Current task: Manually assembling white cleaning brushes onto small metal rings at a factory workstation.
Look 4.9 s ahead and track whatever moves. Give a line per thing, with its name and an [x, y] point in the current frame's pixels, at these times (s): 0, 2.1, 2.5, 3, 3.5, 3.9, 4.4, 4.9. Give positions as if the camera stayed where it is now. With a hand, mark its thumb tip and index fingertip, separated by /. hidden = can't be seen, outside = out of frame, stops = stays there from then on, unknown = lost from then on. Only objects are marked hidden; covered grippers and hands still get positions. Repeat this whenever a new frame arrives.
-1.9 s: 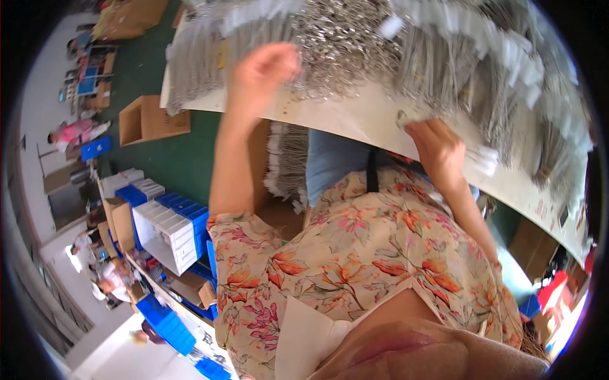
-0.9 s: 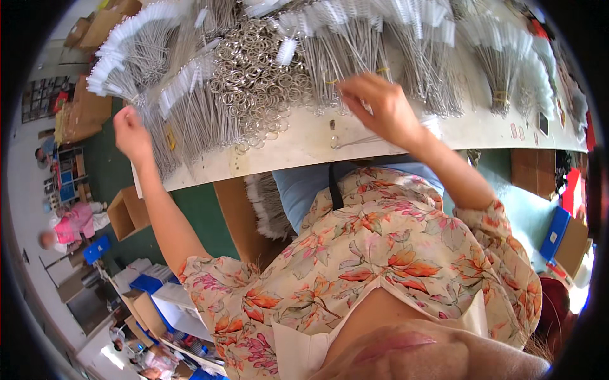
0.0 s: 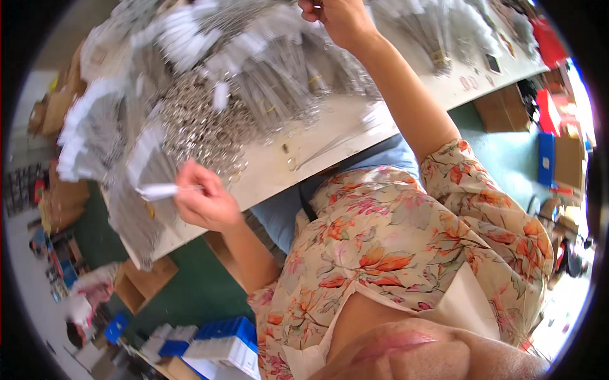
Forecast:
metal ring with white brushes: [341, 140] [341, 140] [341, 140] [341, 140] [332, 140] [353, 136] [316, 183] [304, 186]
bunch of white wire brushes: [176, 190] [208, 126] [260, 205] [282, 166] [462, 92] [358, 138] [326, 181] [314, 184]
left hand: [177, 184]/[192, 157] [245, 132]/[249, 111] [253, 147]/[246, 142] [298, 180]/[268, 122] [289, 164]/[274, 162] [270, 163]/[267, 159] [259, 183]/[259, 166] [268, 183]/[269, 164]
right hand: outside [334, 21]/[305, 36] [264, 105]/[248, 108] [270, 163]/[269, 163] [409, 102]/[409, 103] [301, 168]/[297, 163] [290, 179]/[288, 181] [293, 179]/[294, 184]

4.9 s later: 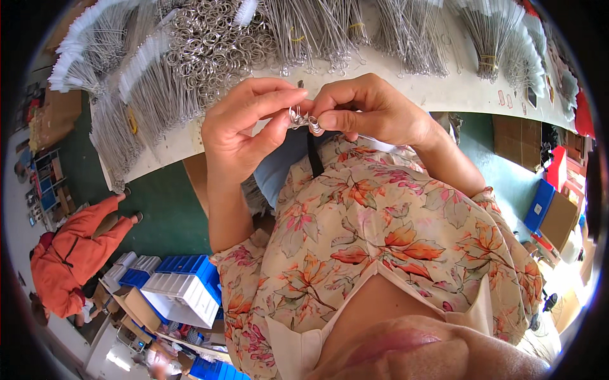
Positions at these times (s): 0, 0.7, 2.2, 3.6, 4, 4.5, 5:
metal ring with white brushes: [333, 131] [303, 112] [214, 192] hidden hidden hidden hidden
bunch of white wire brushes: [343, 133] [303, 112] [219, 191] hidden hidden hidden hidden
left hand: [288, 115]/[299, 93] [280, 101]/[276, 68] [177, 197]/[184, 186] [60, 64]/[62, 62] [86, 39]/[82, 44] unknown
right hand: [321, 120]/[317, 126] [305, 88]/[298, 91] [222, 172]/[217, 164] [274, 89]/[268, 83] outside outside unknown

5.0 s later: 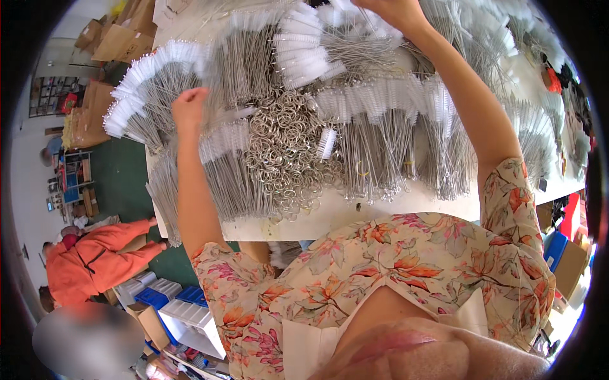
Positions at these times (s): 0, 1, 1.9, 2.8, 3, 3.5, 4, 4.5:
bunch of white wire brushes: hidden [485, 56] [489, 37] [447, 58] [374, 78] [368, 144] [374, 210] [438, 177]
left hand: [209, 91]/[205, 89] [200, 51]/[199, 54] [228, 160]/[237, 152] [296, 143]/[305, 134] [369, 121]/[369, 106] [364, 171]/[358, 159] [356, 199]/[351, 193] [296, 113]/[291, 111]
right hand: [359, 2]/outside [447, 33]/[445, 30] outside [471, 13]/[454, 17] [373, 106]/[357, 101] [375, 122]/[364, 129] [360, 198]/[362, 202] [393, 179]/[393, 178]

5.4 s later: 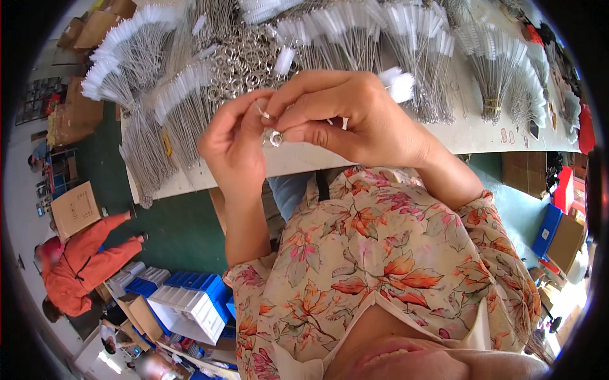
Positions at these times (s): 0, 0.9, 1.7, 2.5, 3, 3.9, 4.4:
bunch of white wire brushes: [347, 106] [270, 107] [263, 112] [386, 133] [375, 137] [376, 138] [367, 139]
small metal ring: [264, 113] [260, 103] [252, 110] [329, 145] [321, 152] [321, 155] hidden
left hand: [261, 103]/[265, 88] [263, 117]/[248, 88] [244, 124]/[238, 96] [180, 133]/[179, 125] [167, 131]/[166, 132] [184, 136]/[185, 132] [184, 142]/[180, 136]
right hand: [294, 133]/[287, 124] [275, 102]/[269, 108] [270, 105]/[267, 110] [338, 144]/[338, 141] [335, 152]/[330, 149] [333, 152]/[329, 148] [320, 156]/[306, 154]

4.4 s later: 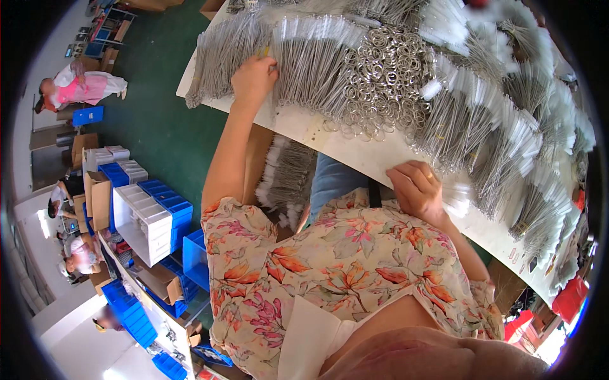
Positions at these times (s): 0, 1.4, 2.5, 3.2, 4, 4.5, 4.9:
bunch of white wire brushes: [440, 190] [418, 186] stops
yellow thread snips: [265, 51] [265, 51] [263, 50] [264, 54] [278, 78] [277, 71] [278, 72]
left hand: [272, 72]/[272, 64] [258, 72]/[255, 64] [258, 70]/[257, 63] [261, 67]/[256, 65] [258, 67]/[253, 62] [225, 117]/[205, 118] [232, 69]/[205, 73]
right hand: [399, 176]/[393, 167] [280, 72]/[268, 59] [282, 70]/[271, 62] [281, 71]/[272, 65] [288, 74]/[277, 73] [284, 71]/[277, 65] [289, 70]/[280, 65]

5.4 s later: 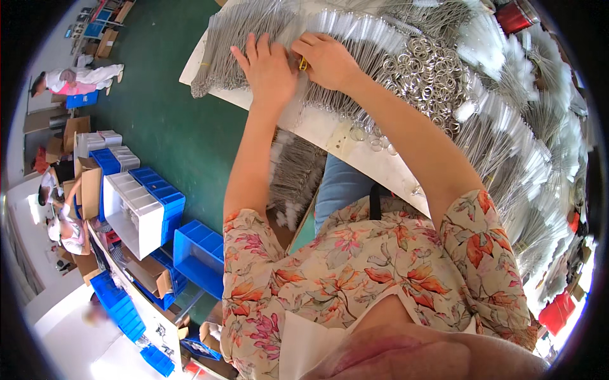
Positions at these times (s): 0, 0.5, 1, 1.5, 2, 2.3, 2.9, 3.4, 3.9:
yellow thread snips: [303, 63] [301, 69] [290, 68] [294, 67] [301, 73] [308, 77] [363, 74] [365, 64] [496, 128]
pile of thin wire brushes: [240, 46] [247, 43] [255, 42] [263, 41] [259, 41] [258, 44] [259, 43] [263, 44] [257, 46]
left hand: [292, 63]/[280, 50] [277, 57]/[240, 24] [227, 32]/[218, 45] [291, 37]/[247, 18] [284, 47]/[247, 18] [285, 46]/[249, 17] [286, 45]/[250, 16] [297, 53]/[292, 20] [312, 60]/[318, 48]
right hand: [308, 64]/[298, 52] [307, 66]/[295, 62] [298, 67]/[288, 61] [302, 63]/[294, 60] [308, 66]/[302, 60] [318, 72]/[318, 68] [372, 69]/[361, 64] [372, 60]/[360, 60] [503, 119]/[498, 107]

